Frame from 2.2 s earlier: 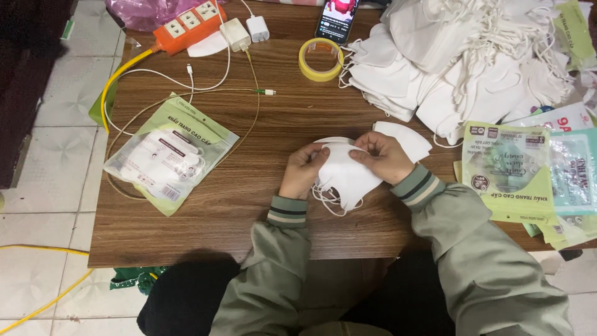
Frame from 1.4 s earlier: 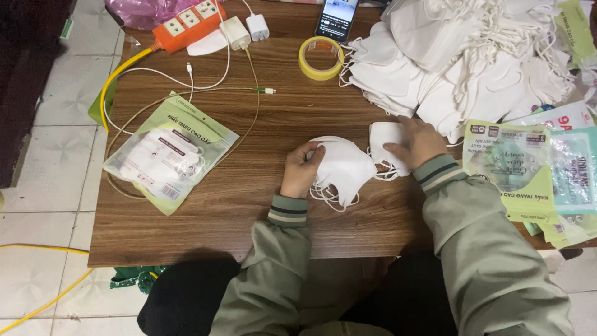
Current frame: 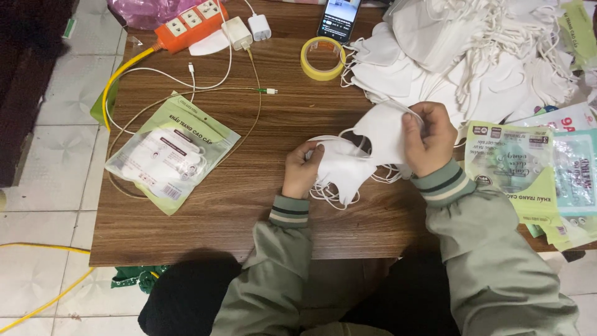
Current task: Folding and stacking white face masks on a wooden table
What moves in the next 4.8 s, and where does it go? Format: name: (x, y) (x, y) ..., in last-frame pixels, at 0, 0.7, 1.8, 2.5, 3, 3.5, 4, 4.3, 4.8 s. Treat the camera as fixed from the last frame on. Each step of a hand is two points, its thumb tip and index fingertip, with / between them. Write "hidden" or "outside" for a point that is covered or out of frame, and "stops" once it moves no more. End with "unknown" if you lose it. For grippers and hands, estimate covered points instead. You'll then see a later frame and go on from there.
stack of white face masks: (341, 170) (342, 175) (343, 167) (345, 168) (341, 164) (345, 173) (344, 170) (342, 164) (332, 153)
white face mask: (385, 133) (350, 175) (348, 167) (351, 168) (346, 164) hidden hidden hidden hidden
white face mask: hidden (398, 143) (398, 143) (398, 143) (404, 127) (355, 173) (351, 170) (348, 162) hidden
white face mask: hidden hidden hidden hidden hidden (400, 141) (400, 141) (395, 144) (385, 136)
left hand: (321, 146)/(324, 143) (336, 150)/(336, 146) (326, 154)/(326, 143) (329, 160)/(331, 145) (327, 155)/(329, 146) (336, 151)/(336, 151) (330, 149)/(330, 150) (324, 146)/(326, 145) (314, 137)/(320, 129)
right hand: (410, 114)/(414, 111) (352, 152)/(351, 143) (398, 138)/(395, 125) (391, 151)/(402, 117) (419, 119)/(422, 115) (363, 152)/(362, 145) (394, 148)/(406, 119) (399, 140)/(404, 122) (396, 127)/(400, 121)

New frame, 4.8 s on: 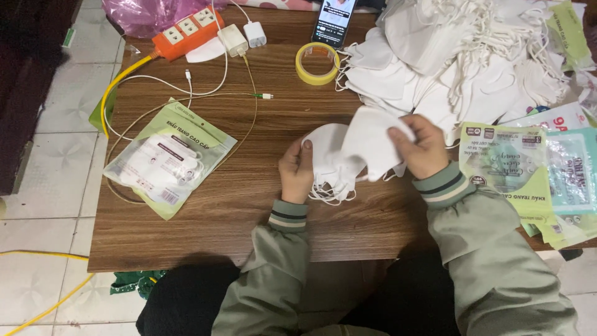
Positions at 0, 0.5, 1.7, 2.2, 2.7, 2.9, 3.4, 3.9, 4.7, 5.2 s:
stack of white face masks: (326, 157) (339, 172) (337, 169) (330, 169) (338, 171) (336, 171) (278, 144) (322, 153) (328, 162) (323, 161)
small stack of white face masks: hidden hidden hidden hidden hidden hidden (329, 172) (370, 154) (386, 146) (386, 146)
white face mask: (375, 140) (351, 168) (341, 169) hidden hidden hidden hidden hidden hidden hidden
white face mask: hidden (394, 138) (385, 150) (368, 152) (341, 169) (340, 170) hidden hidden hidden hidden
white face mask: hidden hidden hidden hidden hidden hidden hidden hidden (387, 144) (368, 151)
left hand: (309, 142)/(315, 134) (324, 148)/(333, 144) (318, 147)/(326, 147) (319, 147)/(326, 147) (325, 147)/(332, 147) (327, 150)/(331, 147) (278, 149)/(287, 135) (299, 141)/(303, 134) (312, 147)/(315, 142) (313, 146)/(317, 141)
right hand: (389, 131)/(393, 125) (360, 152)/(362, 151) (390, 147)/(396, 135) (370, 150)/(376, 135) (345, 166)/(350, 154) (345, 163)/(348, 152) (327, 176)/(335, 144) (365, 163)/(381, 124) (401, 132)/(402, 125) (383, 135)/(383, 130)

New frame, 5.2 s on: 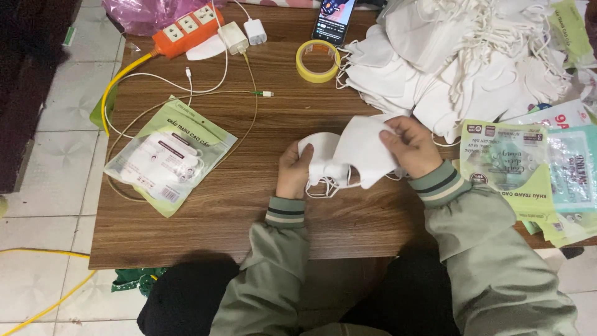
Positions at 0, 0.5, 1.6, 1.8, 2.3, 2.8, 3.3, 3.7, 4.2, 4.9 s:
stack of white face masks: (323, 159) (335, 165) (341, 167) (340, 167) (339, 166) (334, 161) (328, 162) (337, 174) (337, 171) (335, 169)
white face mask: (368, 148) (348, 170) (344, 167) (343, 167) (342, 166) (337, 161) hidden hidden hidden hidden
white face mask: hidden (386, 141) (386, 141) (386, 141) (386, 141) (384, 145) (369, 158) (344, 175) (340, 172) (339, 169)
left hand: (312, 144)/(316, 139) (322, 145)/(327, 141) (327, 158)/(331, 145) (325, 157)/(330, 145) (324, 156)/(328, 143) (319, 155)/(322, 141) (320, 149)/(322, 140) (334, 151)/(336, 149) (321, 149)/(324, 149) (320, 147)/(322, 147)
right hand: (382, 133)/(382, 128) (357, 152)/(357, 149) (385, 144)/(403, 119) (384, 145)/(402, 122) (385, 145)/(399, 123) (394, 138)/(396, 126) (375, 135)/(379, 126) (349, 152)/(350, 147) (379, 147)/(391, 119) (380, 148)/(396, 121)

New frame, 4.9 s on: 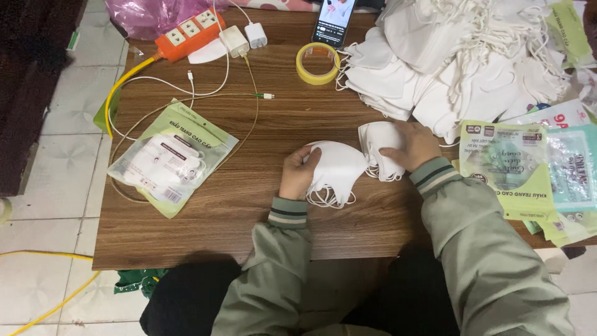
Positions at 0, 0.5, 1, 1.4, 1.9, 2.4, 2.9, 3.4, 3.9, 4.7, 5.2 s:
white face mask: (383, 146) (383, 146) (383, 146) (383, 146) (385, 144) (354, 167) (346, 174) (346, 171) (343, 171) stops
left hand: (321, 149)/(323, 149) (320, 148)/(323, 148) (319, 147)/(322, 148) (319, 148)/(322, 148) (319, 147)/(322, 147) (318, 145)/(325, 147) (329, 148)/(336, 149) (330, 150)/(334, 149) (326, 148)/(330, 147) stops
right hand: (380, 150)/(396, 122) (384, 149)/(400, 124) (386, 151)/(399, 128) (385, 148)/(399, 131) (392, 136)/(400, 128) (357, 154)/(361, 149) (346, 160)/(350, 156) (362, 144)/(360, 143) (383, 150)/(395, 123) (383, 148)/(395, 125) (399, 133)/(399, 126)

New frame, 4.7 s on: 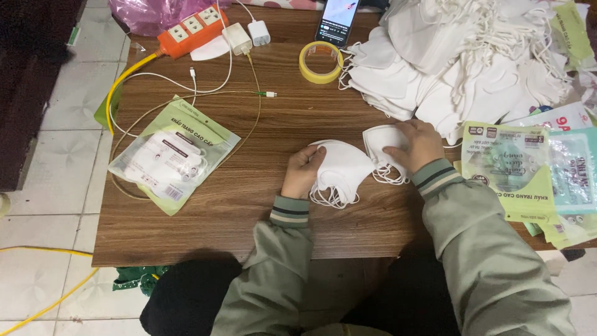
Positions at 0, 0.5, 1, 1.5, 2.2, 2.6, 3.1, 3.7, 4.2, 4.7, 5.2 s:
stack of white face masks: (341, 170) (340, 169) (330, 158) (341, 172) (342, 169) (341, 167) (337, 167) (341, 170) stops
white face mask: (386, 147) (386, 146) (375, 150) (351, 169) (342, 169) (343, 167) (339, 167) hidden hidden hidden hidden
white face mask: hidden hidden hidden (387, 142) (387, 142) (387, 142) (393, 128) (348, 168) stops
left hand: (327, 147)/(331, 147) (327, 146)/(330, 146) (316, 142)/(319, 132) (327, 142)/(334, 137) (324, 144)/(330, 140) (324, 143)/(329, 139) (321, 143)/(326, 140) (326, 143)/(332, 140) (329, 148)/(332, 139) stops
right hand: (385, 149)/(397, 125) (401, 133)/(401, 126) (387, 133)/(392, 123) (356, 151)/(359, 144) (383, 138)/(391, 124) (383, 147)/(393, 119) (412, 116)/(415, 109) (352, 154)/(355, 153) (372, 132)/(369, 134) (380, 148)/(391, 121) (379, 148)/(393, 119)

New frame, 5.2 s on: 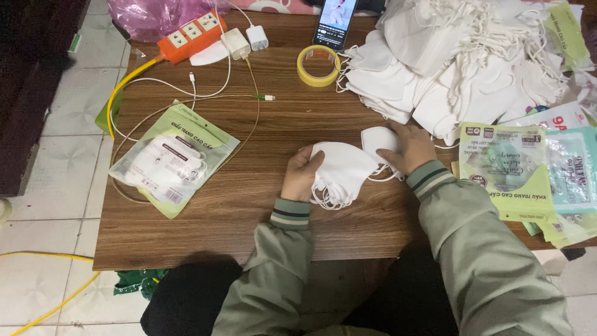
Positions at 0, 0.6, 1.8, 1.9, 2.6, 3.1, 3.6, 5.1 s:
stack of white face masks: (341, 171) (341, 171) (340, 171) (339, 170) (342, 177) (339, 167) (339, 171) (304, 154)
white face mask: (381, 145) (381, 147) (380, 149) (383, 142) (349, 176) (340, 165) (343, 167) hidden
left hand: (327, 150)/(327, 144) (327, 150)/(328, 145) (326, 150)/(326, 142) (325, 151)/(324, 140) (333, 155)/(333, 149) (315, 145)/(320, 140) (317, 147)/(324, 138) (289, 140)/(292, 134)
right hand: (377, 150)/(391, 122) (381, 152)/(391, 133) (394, 137)/(396, 129) (402, 126)/(404, 120) (351, 157)/(351, 152) (382, 148)/(392, 125) (392, 137)/(396, 127) (322, 184)/(315, 164)

